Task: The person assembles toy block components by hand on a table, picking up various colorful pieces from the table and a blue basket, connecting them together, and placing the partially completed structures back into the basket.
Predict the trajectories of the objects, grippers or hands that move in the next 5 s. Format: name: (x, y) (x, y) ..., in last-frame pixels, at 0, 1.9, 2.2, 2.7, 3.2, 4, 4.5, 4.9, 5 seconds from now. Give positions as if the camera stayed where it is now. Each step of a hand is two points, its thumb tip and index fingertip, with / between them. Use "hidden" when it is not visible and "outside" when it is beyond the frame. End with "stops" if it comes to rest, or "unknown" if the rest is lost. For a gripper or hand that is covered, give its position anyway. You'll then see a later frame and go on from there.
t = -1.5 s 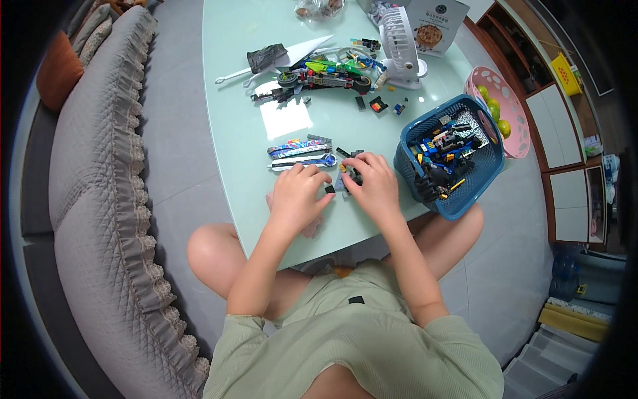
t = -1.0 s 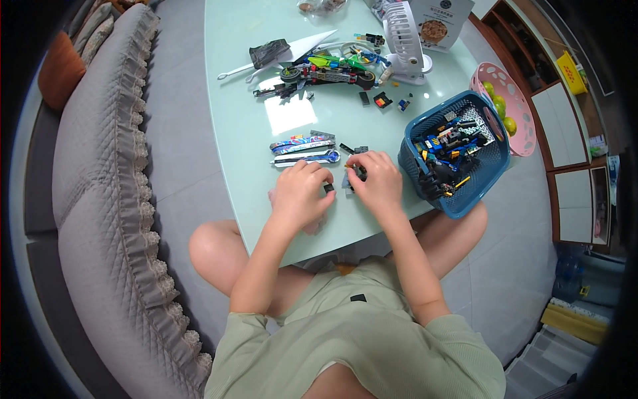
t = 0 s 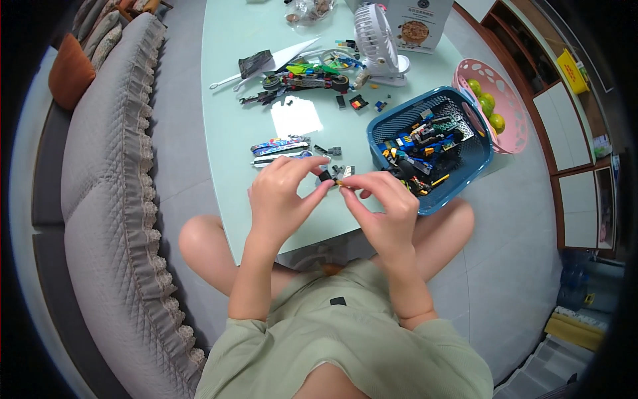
tiny gray piece: hidden hidden (320, 191) (320, 191) (318, 189) (314, 189) (382, 194) hidden hidden
small black and gray block: hidden (336, 169) (336, 169) (336, 169) (335, 174) (325, 194) (396, 209) (456, 192) (453, 189)
left hand: (323, 180)/(321, 158) (315, 186)/(317, 172) (314, 196)/(315, 183) (319, 198)/(319, 189) (317, 196)/(314, 189) (313, 195)/(309, 190) (372, 196)/(373, 189) (416, 199)/(420, 192) (418, 196)/(421, 188)
right hand: (347, 190)/(346, 182) (359, 210)/(357, 200) (337, 203)/(334, 192) (344, 185)/(337, 166) (339, 184)/(336, 172) (328, 202)/(327, 188) (386, 215)/(392, 198) (443, 193)/(452, 180) (441, 193)/(450, 180)

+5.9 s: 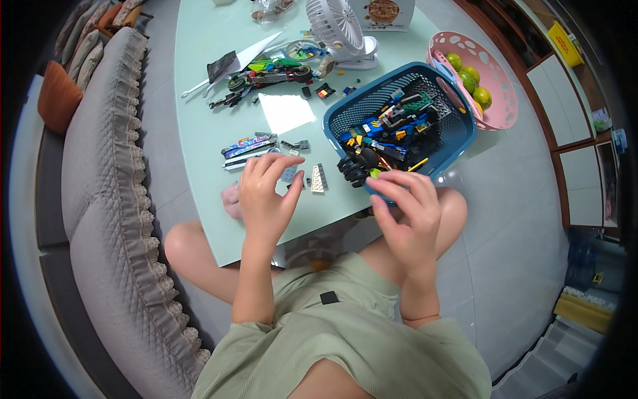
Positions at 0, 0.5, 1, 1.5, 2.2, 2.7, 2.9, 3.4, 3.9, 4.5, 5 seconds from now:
flat black block: (295, 182) (295, 182) (299, 186) (298, 188) (284, 185) (300, 184) (355, 180) hidden hidden hidden hidden
small light gray brick: (309, 182) (309, 182) (314, 181) (311, 185) (306, 192) (325, 207) (380, 187) (407, 175) (387, 187) hidden hidden
left hand: (296, 174)/(298, 163) (288, 193)/(288, 183) (302, 191)/(302, 181) (299, 194)/(300, 181) (290, 190)/(289, 179) (299, 187)/(301, 173) (349, 186)/(353, 175) (386, 176)/(395, 164) (333, 175)/(344, 157) (287, 194)/(284, 178) (300, 195)/(295, 180)
right hand: (374, 197)/(372, 180) (310, 207)/(305, 190) (318, 188)/(312, 176) (317, 186)/(314, 180) (308, 196)/(307, 189) (328, 211)/(326, 199) (376, 194)/(383, 181) (406, 183)/(414, 171) (388, 196)/(398, 181) (309, 224)/(311, 213) (324, 198)/(325, 168)

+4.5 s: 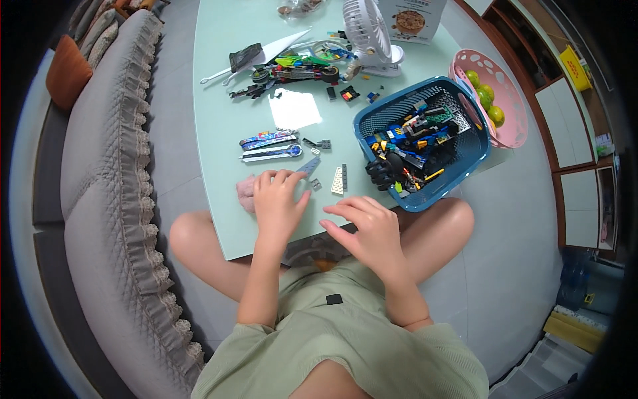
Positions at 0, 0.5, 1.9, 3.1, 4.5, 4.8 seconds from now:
small gray square plate: (316, 185) (316, 185) (301, 181) hidden hidden hidden
white wedge plate: (338, 182) (340, 185) (320, 203) (429, 174) hidden hidden
left hand: (303, 192)/(301, 175) (315, 194)/(312, 178) (302, 191)/(293, 179) (398, 188)/(411, 158) (314, 183)/(306, 163) (314, 181)/(307, 159)
right hand: (327, 223)/(331, 212) (339, 199)/(342, 169) (318, 219)/(326, 181) (422, 187)/(447, 156) (338, 208)/(329, 178) (349, 199)/(340, 171)

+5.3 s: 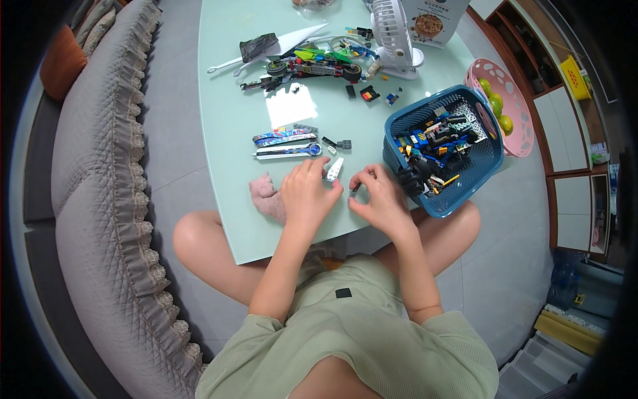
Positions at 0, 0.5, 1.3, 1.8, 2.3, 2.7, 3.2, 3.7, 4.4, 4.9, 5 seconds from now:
blue-gray wedge plate: (335, 170) (329, 173) (439, 181) (460, 179) hidden hidden hidden hidden hidden hidden hidden
dark gray narrow plate: (355, 190) (358, 197) (491, 194) (510, 182) hidden hidden hidden hidden hidden hidden hidden
left hand: (331, 181)/(326, 161) (327, 186)/(323, 169) (411, 193)/(415, 170) (437, 187)/(445, 168) (422, 188)/(429, 170) (355, 183)/(361, 169) (266, 174)/(264, 158) (255, 166)/(255, 154) (263, 167)/(258, 155) (260, 161)/(256, 149) (256, 163)/(251, 151)
right hand: (352, 201)/(355, 185) (346, 198)/(351, 190) (448, 195)/(454, 186) (464, 182)/(467, 169) (444, 185)/(447, 173) (396, 203)/(394, 186) (323, 185)/(319, 172) (327, 165)/(327, 149) (325, 161)/(328, 145) (323, 161)/(328, 145) (321, 166)/(326, 149)

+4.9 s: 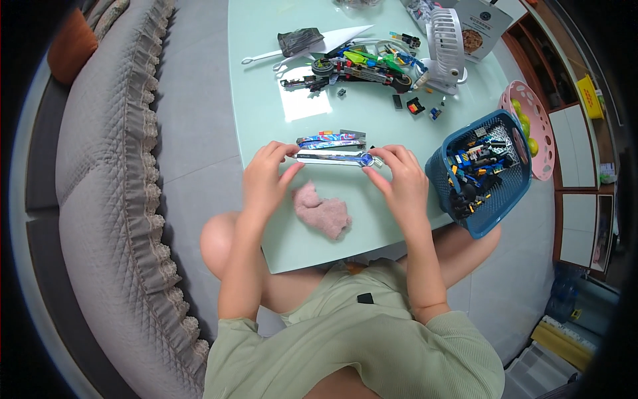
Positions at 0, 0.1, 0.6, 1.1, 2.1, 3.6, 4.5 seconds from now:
long white and blue block assembly: (334, 158) (333, 162) (390, 173) (475, 160) (469, 158) hidden hidden
left hand: (299, 165)/(296, 153) (296, 168)/(292, 154) (334, 174)/(333, 152) (434, 169)/(433, 154) (424, 158)/(423, 147) (300, 160)/(297, 141) (311, 163)/(304, 145)
right hand: (368, 171)/(374, 155) (368, 177)/(375, 161) (424, 195)/(436, 174) (497, 171)/(501, 155) (493, 169)/(494, 150) (362, 163)/(358, 145) (360, 158)/(361, 141)

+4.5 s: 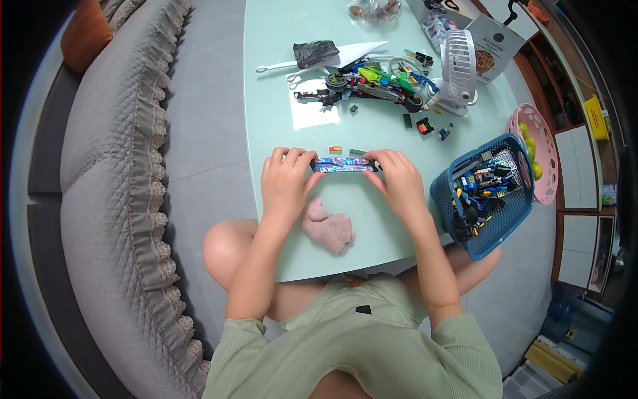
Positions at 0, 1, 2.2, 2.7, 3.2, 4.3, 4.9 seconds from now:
long multicolored patterned block assembly: (344, 165) (369, 211) (467, 195) (474, 204) stops
left hand: (318, 176)/(312, 158) (328, 216)/(323, 194) (445, 192)/(452, 176) (447, 186)/(453, 173) (383, 192)/(380, 182) (324, 154)/(325, 141) (331, 157)/(329, 153)
right hand: (366, 174)/(369, 158) (398, 224)/(402, 202) (481, 211)/(488, 197) (482, 211)/(487, 196) (463, 220)/(466, 206) (367, 179)/(366, 166) (359, 161)/(362, 154)

